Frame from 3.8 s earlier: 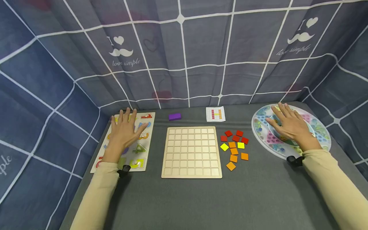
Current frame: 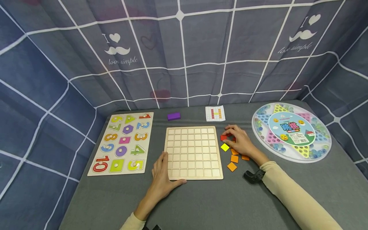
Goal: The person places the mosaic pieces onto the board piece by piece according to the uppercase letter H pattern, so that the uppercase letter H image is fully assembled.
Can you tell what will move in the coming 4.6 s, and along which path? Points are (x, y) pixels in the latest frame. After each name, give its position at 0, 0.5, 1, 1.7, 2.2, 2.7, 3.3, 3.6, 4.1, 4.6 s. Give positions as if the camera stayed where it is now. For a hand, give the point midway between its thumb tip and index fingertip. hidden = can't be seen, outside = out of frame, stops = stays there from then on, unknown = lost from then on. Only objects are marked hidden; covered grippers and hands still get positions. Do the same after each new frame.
red square mosaic tile: (224, 137) (223, 137) (224, 137) (224, 137) (223, 137) (211, 134) (184, 136) stops
right hand: (223, 139) (223, 139) (222, 139) (223, 139) (222, 138) (210, 136) (182, 137) stops

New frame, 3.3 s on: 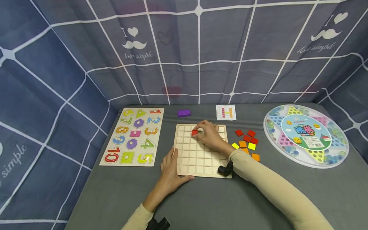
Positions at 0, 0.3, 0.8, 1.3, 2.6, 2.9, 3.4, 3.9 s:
right hand: (192, 134) (191, 134) (192, 134) (192, 135) (192, 135) (193, 137) (225, 135) (238, 132)

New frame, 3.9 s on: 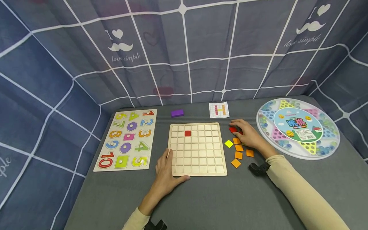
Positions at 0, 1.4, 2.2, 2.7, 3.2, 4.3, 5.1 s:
red square mosaic tile: (232, 129) (231, 130) (231, 130) (228, 130) (205, 135) (188, 139) (187, 140)
right hand: (232, 129) (230, 131) (229, 131) (226, 131) (204, 137) (184, 141) (185, 142)

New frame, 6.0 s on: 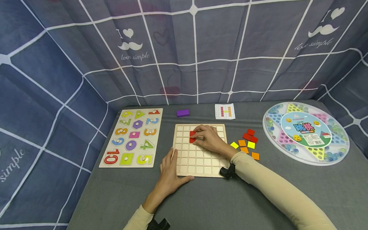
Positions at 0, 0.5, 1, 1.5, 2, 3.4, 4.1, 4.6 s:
red square mosaic tile: (246, 136) (246, 136) (246, 136) (246, 136) hidden (239, 134) (236, 134) (236, 135)
right hand: (190, 142) (190, 142) (190, 140) (197, 139) (229, 137) (235, 134) stops

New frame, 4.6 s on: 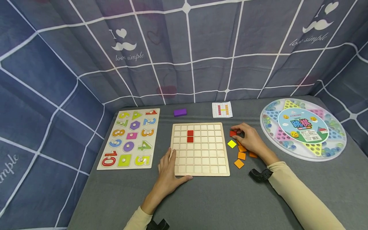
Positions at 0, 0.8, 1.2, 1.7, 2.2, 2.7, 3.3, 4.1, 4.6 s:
red square mosaic tile: (233, 134) (233, 133) (232, 132) (204, 142) (190, 146) stops
right hand: (232, 133) (232, 132) (230, 133) (202, 142) (187, 148) stops

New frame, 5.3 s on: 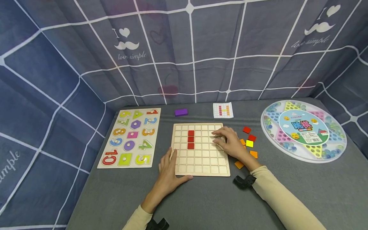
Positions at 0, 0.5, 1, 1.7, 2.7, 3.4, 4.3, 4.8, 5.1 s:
red square mosaic tile: (247, 130) (247, 130) (243, 131) (239, 132) (238, 132) (239, 132) (213, 141) (191, 151) (190, 152)
right hand: (212, 139) (237, 130) (238, 131) (236, 132) (237, 132) (237, 133) (210, 142) (188, 153) (188, 154)

